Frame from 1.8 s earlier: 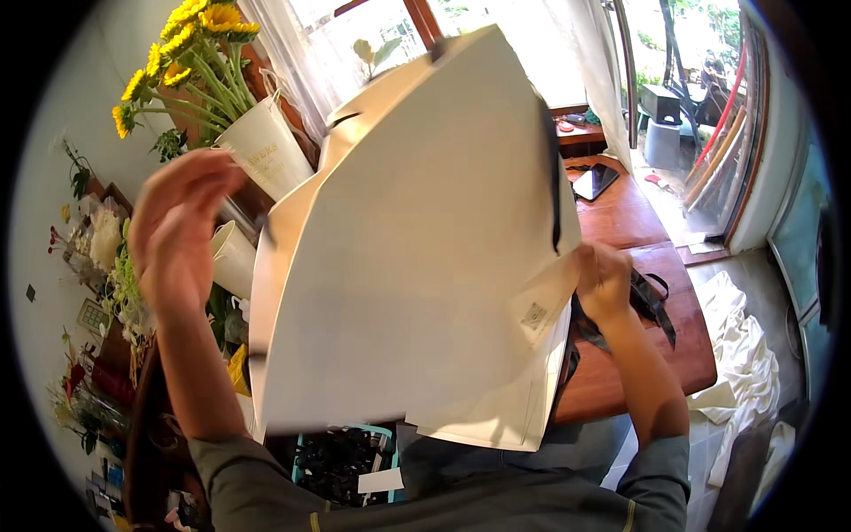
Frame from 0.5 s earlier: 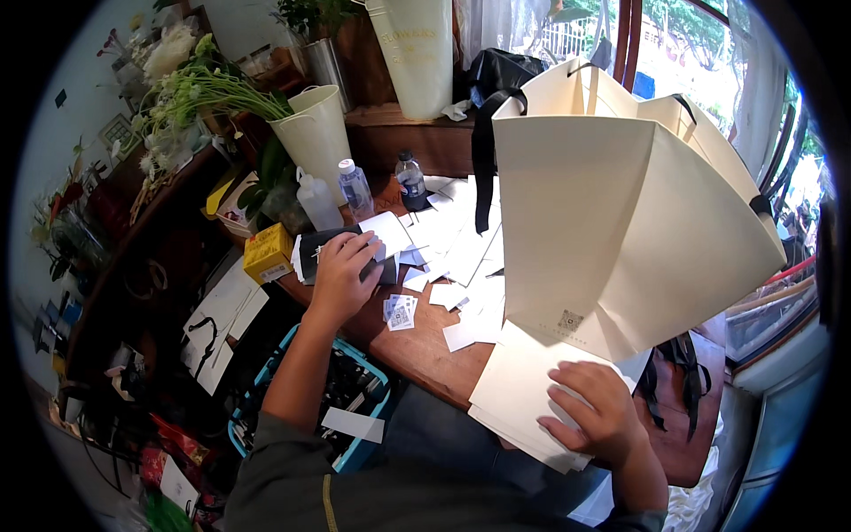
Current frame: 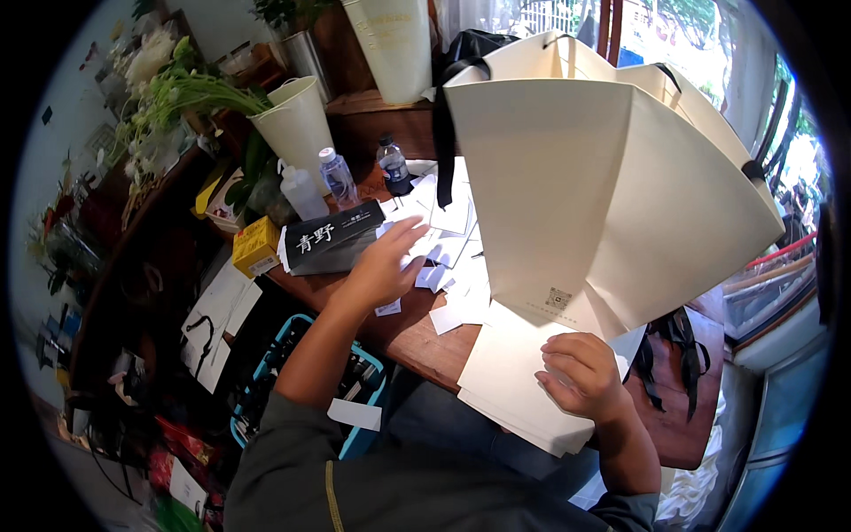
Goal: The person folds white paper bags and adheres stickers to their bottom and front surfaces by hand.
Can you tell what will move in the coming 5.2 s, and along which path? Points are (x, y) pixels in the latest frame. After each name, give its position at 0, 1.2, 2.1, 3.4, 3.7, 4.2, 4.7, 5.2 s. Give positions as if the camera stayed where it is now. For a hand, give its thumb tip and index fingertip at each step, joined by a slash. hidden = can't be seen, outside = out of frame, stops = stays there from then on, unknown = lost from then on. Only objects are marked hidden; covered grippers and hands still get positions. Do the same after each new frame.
QR code sticker: hidden (382, 294) (394, 286) (541, 344) (548, 347) stops
left hand: (424, 255)/(426, 233) (376, 307)/(364, 294) (383, 289)/(383, 286) (520, 346)/(525, 343) (531, 350)/(534, 346) (530, 354)/(534, 347) (522, 359)/(527, 355) (408, 277)/(410, 278)
right hand: (541, 373)/(552, 363) (525, 387)/(538, 376) (529, 375)/(542, 359) (542, 360)/(545, 342) (551, 356)/(553, 342) (548, 360)/(551, 349) (547, 360)/(548, 354) (562, 349)/(560, 349)

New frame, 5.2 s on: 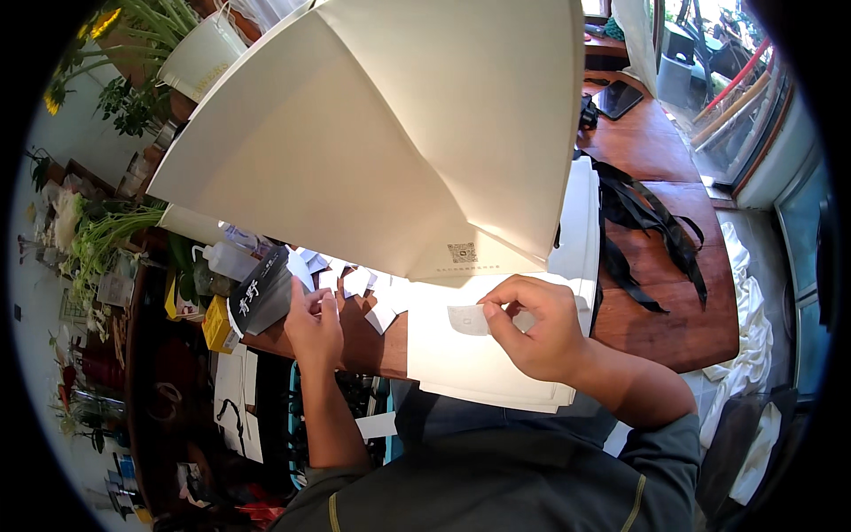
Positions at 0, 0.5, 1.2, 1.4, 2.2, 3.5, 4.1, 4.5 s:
QR code sticker: (468, 319) (464, 313) (437, 293) (435, 285) (436, 260) stops
left hand: (330, 296)/(334, 295) (476, 330)/(464, 305) (458, 298)/(458, 287) (458, 286)/(454, 281) unknown
right hand: (488, 306)/(488, 306) (481, 332)/(477, 311) (485, 300)/(491, 300) (489, 293)/(490, 289) (490, 296)/(490, 276) stops

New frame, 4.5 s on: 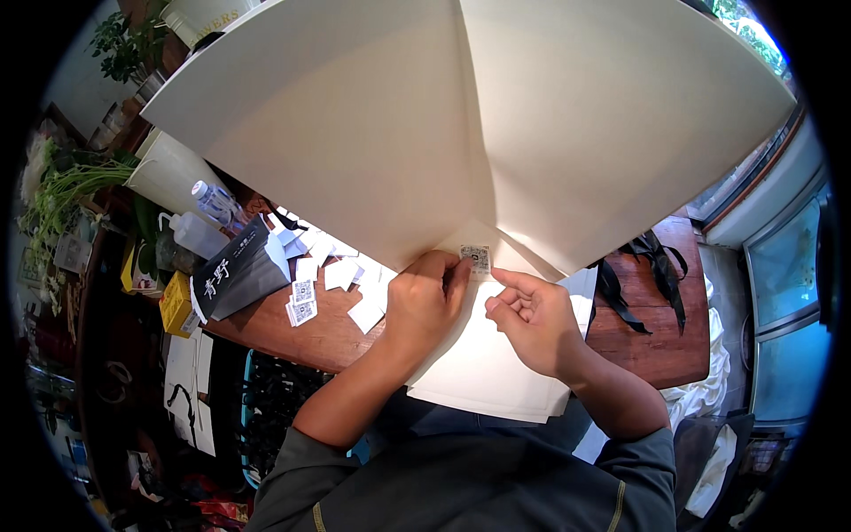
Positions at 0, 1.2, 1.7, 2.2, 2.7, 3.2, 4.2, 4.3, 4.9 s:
white paper bag with black ribbon handles: (472, 133) (472, 133) (472, 133) (458, 112) (484, 101) (480, 102) (496, 129) (498, 132) (473, 126)
left hand: (465, 263)/(452, 267) (465, 280)/(463, 266) (458, 285)/(455, 258) (457, 271)/(450, 242) (401, 224)/(396, 221) (381, 203)/(382, 178) (475, 330)/(487, 287) (462, 331)/(471, 302) (301, 311)/(286, 293)
right hand: (488, 304)/(490, 277) (495, 299)/(497, 283) (521, 297)/(543, 293) (540, 251)/(557, 262) (565, 232)/(571, 230) (595, 201)/(591, 201) (588, 204)/(583, 178) (598, 205)/(590, 178) (531, 261)/(599, 178)

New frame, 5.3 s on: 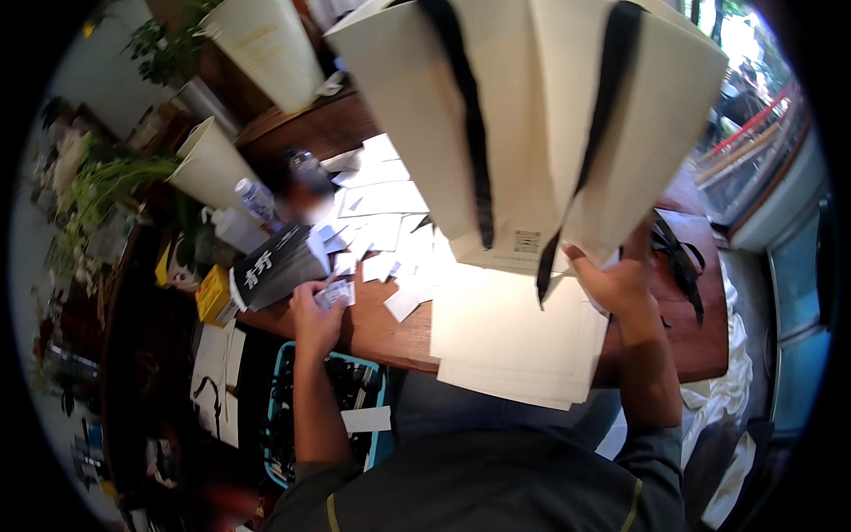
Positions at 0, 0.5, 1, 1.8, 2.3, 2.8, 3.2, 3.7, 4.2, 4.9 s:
white paper bag with black ribbon handles: (525, 133) (516, 118) stops
QR code sticker: (332, 295) (320, 297) (341, 287) (548, 291) (525, 295) (529, 297) (523, 285) (505, 287) (505, 300) (518, 312)
left hand: (340, 300)/(325, 288) (318, 295)/(310, 285) (312, 278)/(313, 278) (497, 311)/(507, 307) (521, 317)/(526, 309) (520, 320)/(521, 308) (519, 315)/(518, 310) (512, 315)/(515, 307) (505, 317)/(512, 313) (392, 291)/(396, 291)
right hand: (581, 246)/(628, 183) (509, 328)/(503, 280) (508, 320)/(512, 262) (532, 299)/(541, 286) (535, 313)/(538, 295) (540, 311)/(535, 297) (542, 307)/(533, 293) (533, 311)/(524, 296) (529, 316)/(527, 300) (537, 323)/(544, 314)

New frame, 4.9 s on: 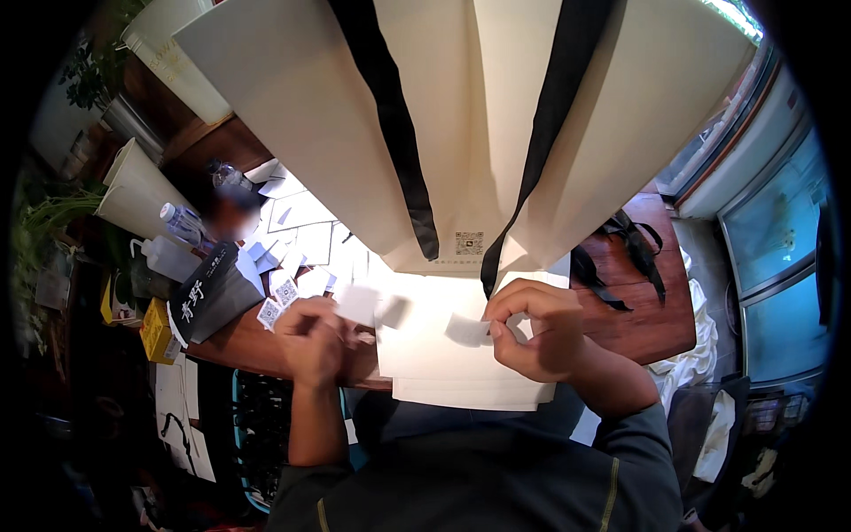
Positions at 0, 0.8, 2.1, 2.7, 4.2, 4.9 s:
QR code sticker: (467, 330) (436, 344) (412, 351) (453, 359) (467, 241) (466, 241)
left hand: (329, 311)/(333, 311) (415, 342)/(416, 341) (386, 399)/(400, 361) (433, 413)/(444, 371) (453, 253)/(453, 254) (446, 253)/(453, 249)
right hand: (489, 329)/(496, 320) (518, 404)/(512, 383) (449, 416)/(475, 362) (468, 375)/(475, 373) (530, 273)/(547, 278) (464, 321)/(454, 278)

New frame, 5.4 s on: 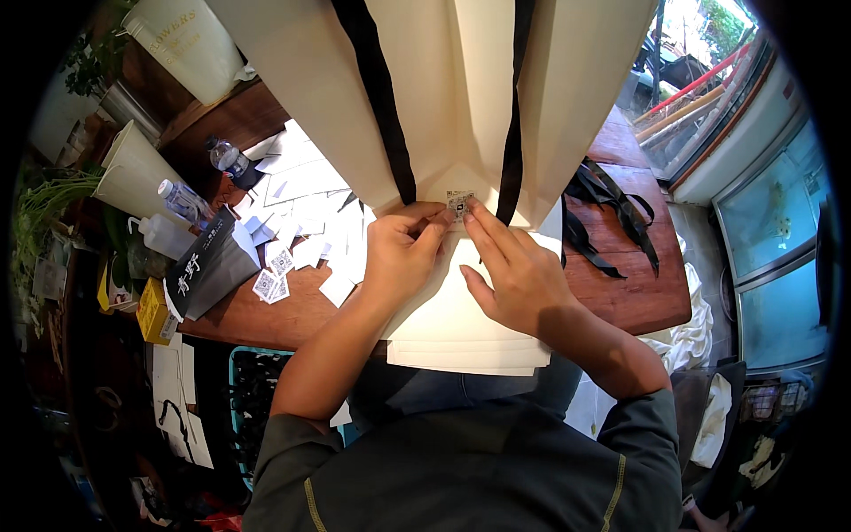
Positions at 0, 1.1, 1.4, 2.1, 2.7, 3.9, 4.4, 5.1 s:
white paper bag with black ribbon handles: (445, 106) (445, 106) (445, 106) (441, 88) (456, 93) (460, 130) (480, 136) (480, 106)
left hand: (443, 218)/(449, 215) (444, 228)/(443, 218) (434, 237)/(433, 227) (445, 245)/(446, 224) unknown
right hand: (472, 269)/(471, 218) (469, 271)/(470, 221) (470, 270)/(471, 226) (524, 211)/(540, 188) (524, 217)/(540, 200) (579, 169)/(558, 156) (549, 166)/(535, 148) (578, 236)/(586, 201)

